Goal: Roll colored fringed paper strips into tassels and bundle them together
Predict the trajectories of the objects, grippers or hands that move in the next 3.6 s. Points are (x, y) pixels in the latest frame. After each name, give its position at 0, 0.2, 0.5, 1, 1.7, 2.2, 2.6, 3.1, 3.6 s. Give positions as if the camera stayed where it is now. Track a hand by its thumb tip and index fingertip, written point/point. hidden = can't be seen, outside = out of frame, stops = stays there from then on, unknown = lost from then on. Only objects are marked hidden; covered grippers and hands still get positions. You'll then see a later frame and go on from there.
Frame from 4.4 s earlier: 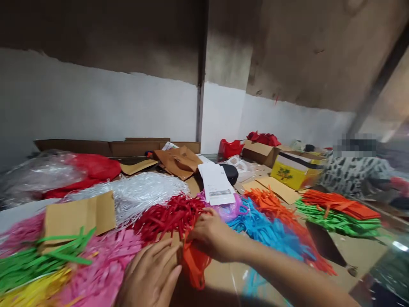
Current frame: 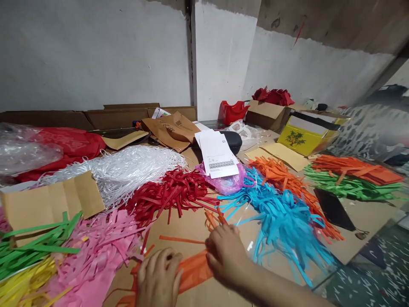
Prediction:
orange fringed paper sheet: (194, 270) (194, 270) (193, 270) (192, 263) (195, 259) (192, 257) (190, 257) (193, 267) (193, 265)
left hand: (174, 267)/(181, 262) (177, 284)/(190, 279) (176, 282)/(188, 274) (176, 266)/(174, 277) (181, 271)/(184, 266) unknown
right hand: (211, 250)/(210, 246) (209, 269)/(208, 271) (209, 272)/(202, 260) (209, 251)/(211, 253) (207, 255)/(204, 249) (207, 243)/(208, 241) (202, 255)/(202, 252) (207, 262)/(209, 264) (209, 256)/(212, 256)

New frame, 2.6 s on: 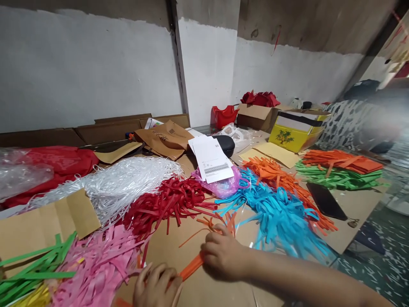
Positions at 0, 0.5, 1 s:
orange fringed paper sheet: (192, 267) (196, 276) (197, 275)
right hand: (205, 263)/(204, 259) (210, 269)/(212, 272) (211, 263)/(215, 263)

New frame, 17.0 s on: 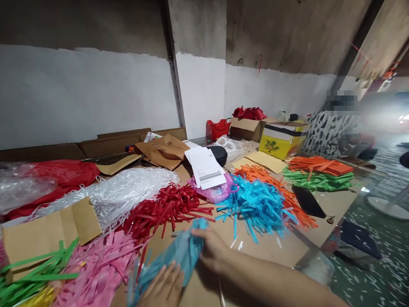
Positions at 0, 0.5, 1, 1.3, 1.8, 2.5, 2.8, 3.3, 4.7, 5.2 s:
blue fringed paper sheet: (180, 254) (185, 269) (187, 267) (186, 271) (186, 271) (188, 261) (183, 264) (183, 266) (186, 264) (186, 259)
right hand: (190, 225)/(189, 228) (203, 279)/(202, 279) (206, 269)/(204, 270) (195, 256)/(198, 257) (194, 256)/(195, 253) (201, 258)/(202, 259) (193, 267)/(193, 264) (193, 256)/(197, 254) (197, 253)/(199, 253) (194, 248)/(196, 252)

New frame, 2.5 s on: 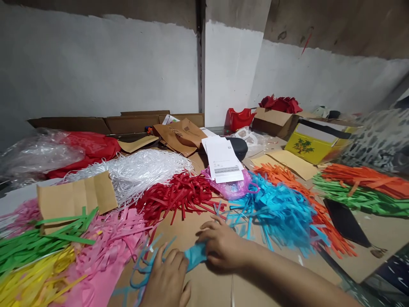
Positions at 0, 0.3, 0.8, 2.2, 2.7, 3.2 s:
left hand: (186, 276)/(190, 268) (177, 269)/(183, 269) (176, 257)/(176, 268) (176, 258)/(177, 266) (181, 260)/(188, 261) (181, 259)/(183, 260)
right hand: (209, 256)/(210, 257) (200, 262)/(200, 259) (200, 250)/(204, 249) (204, 248)/(207, 249) (203, 243)/(204, 248) (200, 248)/(202, 249)

